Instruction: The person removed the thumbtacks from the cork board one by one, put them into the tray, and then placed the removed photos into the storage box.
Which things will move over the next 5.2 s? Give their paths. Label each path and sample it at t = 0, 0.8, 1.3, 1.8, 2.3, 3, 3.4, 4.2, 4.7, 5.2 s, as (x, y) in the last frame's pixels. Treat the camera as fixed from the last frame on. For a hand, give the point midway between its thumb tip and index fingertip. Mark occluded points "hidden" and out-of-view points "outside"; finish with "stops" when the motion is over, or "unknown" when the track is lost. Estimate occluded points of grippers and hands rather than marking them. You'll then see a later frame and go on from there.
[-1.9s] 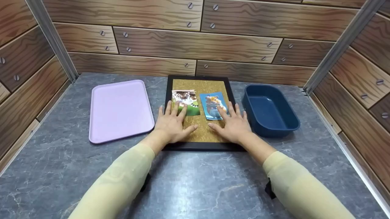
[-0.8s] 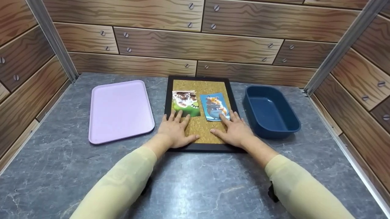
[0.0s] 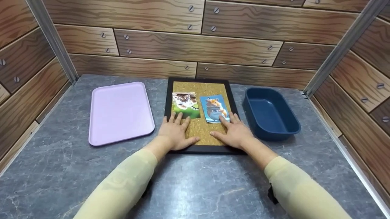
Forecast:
black-framed cork board with pinned photos: (200, 114) (200, 117) (200, 120) (200, 123) (201, 125) (201, 127) (201, 129) stops
right hand: (221, 126) (222, 130) (222, 133) (222, 136) (222, 139) (223, 141) (223, 143) (223, 146) unknown

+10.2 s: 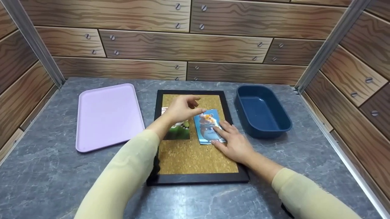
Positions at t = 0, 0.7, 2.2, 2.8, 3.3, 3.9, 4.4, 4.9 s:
left hand: (208, 107) (211, 110) (209, 116) (210, 117) (211, 115) (209, 117) stops

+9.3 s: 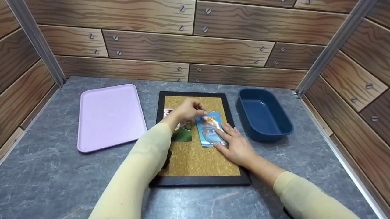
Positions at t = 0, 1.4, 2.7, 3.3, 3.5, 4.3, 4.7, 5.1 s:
small thumbtack: (205, 113) (185, 98) (146, 97) (138, 97) (136, 98) (130, 102) (127, 103) (124, 106)
left hand: (211, 116) (191, 102) (153, 100) (146, 100) (143, 101) (138, 104) (135, 106) (132, 109)

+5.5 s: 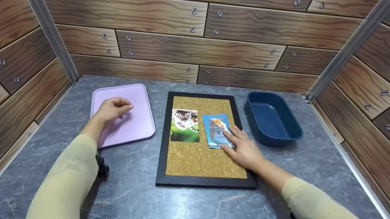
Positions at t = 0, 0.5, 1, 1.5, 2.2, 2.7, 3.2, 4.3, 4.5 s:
small thumbtack: (132, 106) (133, 109) (133, 113) (134, 114) stops
left hand: (140, 109) (140, 112) (141, 115) (142, 117) stops

